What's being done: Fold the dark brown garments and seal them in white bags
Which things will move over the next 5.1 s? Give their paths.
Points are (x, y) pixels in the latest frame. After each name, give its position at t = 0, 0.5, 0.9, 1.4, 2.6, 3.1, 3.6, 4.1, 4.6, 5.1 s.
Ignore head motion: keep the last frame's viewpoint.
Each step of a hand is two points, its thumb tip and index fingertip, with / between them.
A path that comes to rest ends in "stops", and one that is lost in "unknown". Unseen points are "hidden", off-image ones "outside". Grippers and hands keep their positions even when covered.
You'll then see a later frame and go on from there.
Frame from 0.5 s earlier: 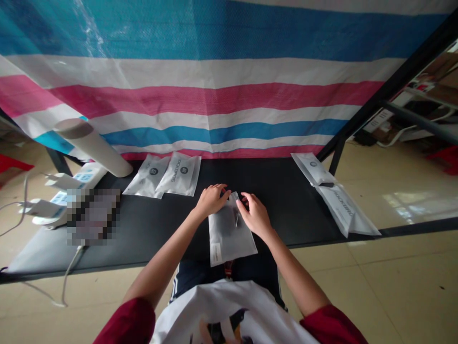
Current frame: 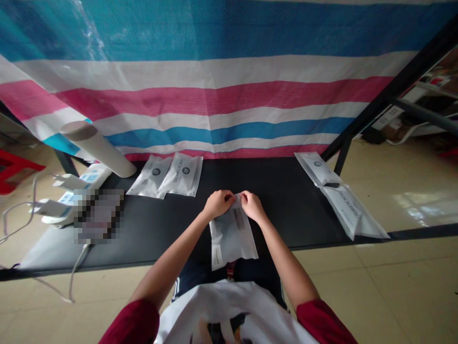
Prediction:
white zip bag with barcode label: (233, 232) (228, 235) (221, 212) (224, 209) (230, 221) (230, 221) (230, 221) (230, 221) hidden hidden
dark brown garment: hidden hidden hidden hidden (239, 208) (232, 207) (232, 201) (233, 200) (234, 210) (227, 206)
left hand: (235, 197)/(235, 200) (240, 198)/(240, 202) (229, 181)/(229, 184) (229, 199)/(222, 184) (224, 203)/(224, 191) (208, 201)/(206, 202) (214, 208)/(209, 197) (212, 206)/(210, 206) (219, 211)/(213, 196) (211, 209)/(202, 197)
right hand: (241, 195)/(238, 198) (242, 203)/(242, 210) (237, 230)/(237, 238) (242, 212)/(237, 211) (254, 201)/(251, 205) (253, 207)/(255, 201) (256, 205)/(258, 197) (258, 198)/(258, 198) (247, 203)/(246, 197) (245, 203)/(253, 188)

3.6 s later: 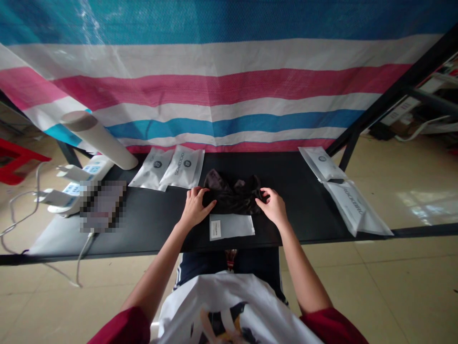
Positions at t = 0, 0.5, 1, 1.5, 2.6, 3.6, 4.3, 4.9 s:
dark brown garment: (233, 195) (234, 194) (235, 204) (228, 200) (228, 200) (229, 201) (225, 200) (242, 203)
left hand: (215, 201)/(210, 191) (212, 199)/(211, 199) (219, 205)/(214, 189) (211, 202)/(203, 190) (191, 197)/(182, 193) (184, 200)/(177, 200) (179, 199)/(174, 209) (237, 196)/(237, 191)
right hand: (258, 199)/(259, 191) (259, 192)/(259, 192) (248, 197)/(247, 191) (246, 197)/(255, 182) (269, 196)/(271, 189) stops

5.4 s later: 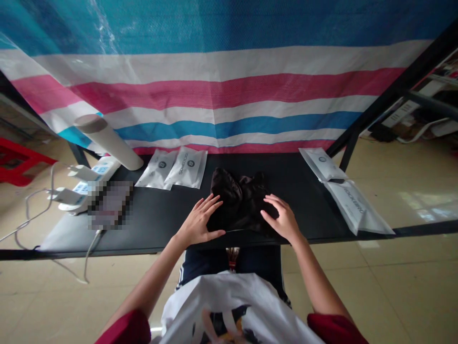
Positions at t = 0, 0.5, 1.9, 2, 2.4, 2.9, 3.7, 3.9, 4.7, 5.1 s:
left hand: (224, 231)/(224, 203) (210, 232)/(220, 219) (223, 194)/(219, 185) (224, 197)/(220, 186) (214, 203)/(216, 204) (211, 221)/(222, 221) (234, 243)/(246, 227) (229, 243)/(246, 230) (233, 201)/(226, 192) (233, 199)/(227, 193)
right hand: (263, 212)/(263, 200) (263, 244)/(259, 228) (264, 196)/(261, 192) (265, 196)/(262, 193) (272, 201)/(268, 204) (266, 193)/(259, 191) (238, 186)/(236, 184) (238, 186)/(236, 184) (239, 184)/(236, 183) (236, 218)/(232, 205)

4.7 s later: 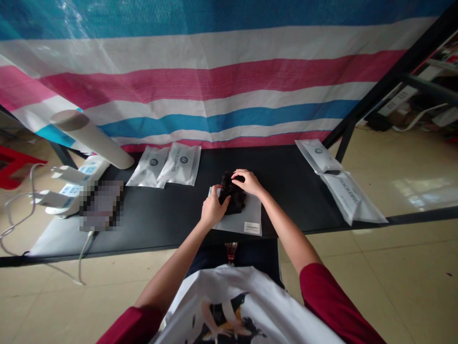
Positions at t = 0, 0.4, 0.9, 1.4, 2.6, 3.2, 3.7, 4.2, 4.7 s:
white zip bag with barcode label: (235, 211) (235, 211) (235, 211) (235, 212) (219, 209) (215, 206) (228, 185) (218, 195) (226, 199)
dark brown garment: (233, 194) (229, 192) (229, 188) (230, 185) (255, 200) (255, 202) (242, 207) (238, 209) hidden
left hand: (228, 197)/(222, 189) (228, 196)/(223, 189) (227, 199)/(220, 189) (232, 205)/(220, 188) (242, 218)/(230, 209) (230, 223)/(231, 221) (224, 201)/(226, 202) (231, 209)/(232, 212) (240, 217)/(242, 218)
right hand: (234, 180)/(232, 178) (232, 215)/(227, 202) (233, 187)/(231, 181) (232, 186)/(227, 176) (258, 200)/(257, 197) (258, 204)/(252, 198) (243, 210)/(239, 200) (240, 193)/(236, 198) (236, 190)/(234, 194)

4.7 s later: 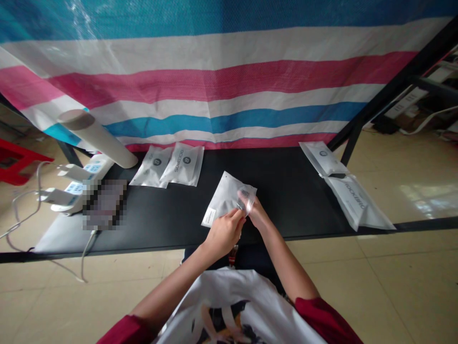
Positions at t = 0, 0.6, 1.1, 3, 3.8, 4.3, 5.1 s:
white zip bag with barcode label: (228, 201) (231, 201) (229, 199) (160, 150) (156, 151) stops
white zip bag with brand lettering: (357, 203) (357, 203) (357, 203) (355, 198) (221, 215) (226, 218) (223, 203)
left hand: (242, 219)/(244, 221) (244, 232)/(244, 215) (244, 222)/(246, 222) (161, 167)/(163, 158) (221, 178)/(219, 175) (225, 183)/(227, 188) (228, 194)/(218, 176)
right hand: (239, 192)/(237, 196) (250, 199)/(250, 201) (246, 220)/(254, 218) (354, 198)/(360, 192) (222, 222)/(231, 206) (226, 182)/(228, 191) (247, 206)/(241, 205)

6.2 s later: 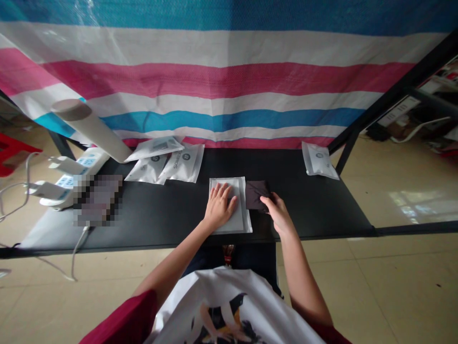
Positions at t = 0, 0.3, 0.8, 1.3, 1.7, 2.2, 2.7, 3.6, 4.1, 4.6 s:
dark brown garment: (257, 195) (237, 201) (235, 202) (232, 204) (231, 196) (232, 194) (233, 197) (222, 197) stops
left hand: (235, 199)/(233, 187) (229, 203)/(217, 181) (229, 213)/(212, 183) (204, 198)/(201, 197) (213, 200)/(210, 189) (215, 196)/(213, 193) (214, 198)/(213, 198) (221, 215)/(214, 189) (223, 221)/(213, 193) (214, 210)/(210, 193)
right hand: (260, 196)/(261, 197) (245, 199)/(245, 200) (253, 197)/(257, 200) (261, 199)/(265, 205) (256, 204)/(264, 214) (260, 196)/(259, 195) (287, 191)/(272, 199) (238, 207)/(249, 186) stops

